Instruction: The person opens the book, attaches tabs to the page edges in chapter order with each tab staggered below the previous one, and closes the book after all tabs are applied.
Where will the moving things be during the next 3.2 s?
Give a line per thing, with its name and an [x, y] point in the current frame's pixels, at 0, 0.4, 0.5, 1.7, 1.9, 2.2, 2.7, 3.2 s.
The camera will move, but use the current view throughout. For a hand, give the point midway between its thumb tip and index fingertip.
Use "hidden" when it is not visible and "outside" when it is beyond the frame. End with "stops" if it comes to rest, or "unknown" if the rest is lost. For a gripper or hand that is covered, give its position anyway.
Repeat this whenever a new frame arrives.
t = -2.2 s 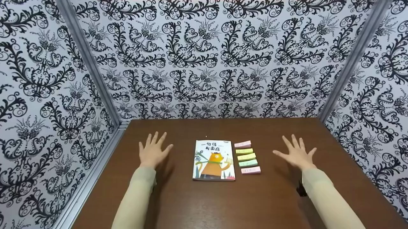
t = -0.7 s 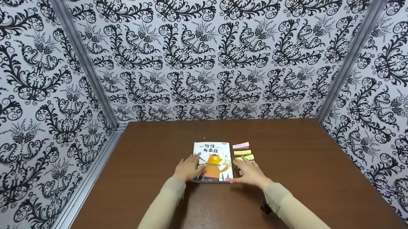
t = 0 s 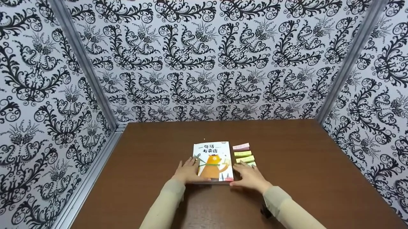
left hand: [206, 171] [205, 173] [205, 173] [206, 179] [205, 183] [207, 183] [207, 181] [208, 180]

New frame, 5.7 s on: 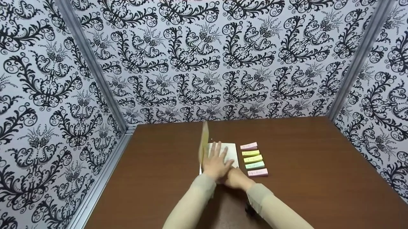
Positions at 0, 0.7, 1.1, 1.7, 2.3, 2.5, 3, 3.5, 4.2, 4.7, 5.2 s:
illustrated paperback book: [217, 162] [202, 162] [202, 163] stops
left hand: [232, 155] [209, 162] [200, 161] [191, 162] [193, 162] unknown
right hand: [221, 176] [220, 177] [219, 177] [214, 176] [203, 172] [203, 168] [202, 160] [202, 157] [201, 168] [198, 186] [200, 191]

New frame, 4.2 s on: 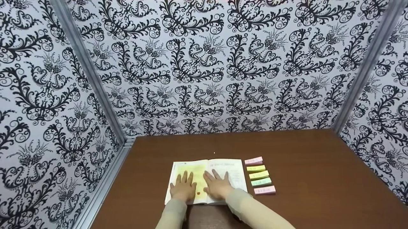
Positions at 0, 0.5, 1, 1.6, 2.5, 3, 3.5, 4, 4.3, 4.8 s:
right hand: [204, 185] [201, 205] [204, 212] [223, 202] [245, 209] stops

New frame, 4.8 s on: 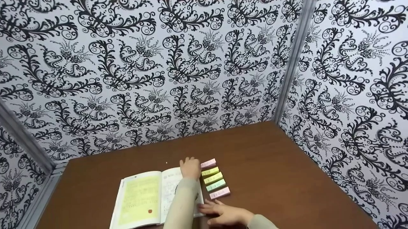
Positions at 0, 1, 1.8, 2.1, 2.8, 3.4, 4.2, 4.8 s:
pink sticky tab pad: [208, 164] [200, 159] [196, 159] [193, 159] [191, 161] [192, 162] [194, 162] [221, 193]
single pink sticky tab: hidden hidden hidden hidden hidden [192, 160] [200, 149] [207, 149]
left hand: [199, 168] [193, 165] [187, 165] [183, 166] [181, 168] [183, 168] [187, 171] [211, 198]
right hand: [204, 218] [205, 216] [214, 155] [205, 158] [203, 161] [202, 160] [210, 149] [217, 148]

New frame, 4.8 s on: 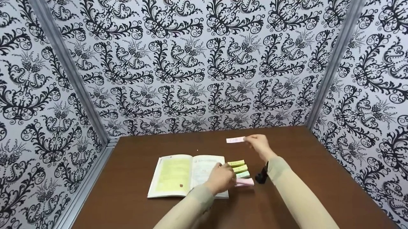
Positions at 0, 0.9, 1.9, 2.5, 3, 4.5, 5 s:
pink sticky tab pad: [244, 182] [244, 194] stops
single pink sticky tab: [235, 140] [233, 147] [228, 156] [228, 158] stops
left hand: [235, 183] [234, 193] [222, 162] [224, 166] stops
right hand: [245, 141] [242, 149] [236, 158] [236, 160] [236, 160] [238, 162] [242, 162]

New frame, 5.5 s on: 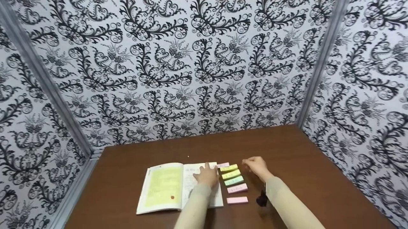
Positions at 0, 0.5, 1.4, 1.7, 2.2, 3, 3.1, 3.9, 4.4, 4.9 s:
left hand: [219, 172] [216, 187] [216, 205] stops
right hand: [245, 165] [243, 172] [225, 193] stops

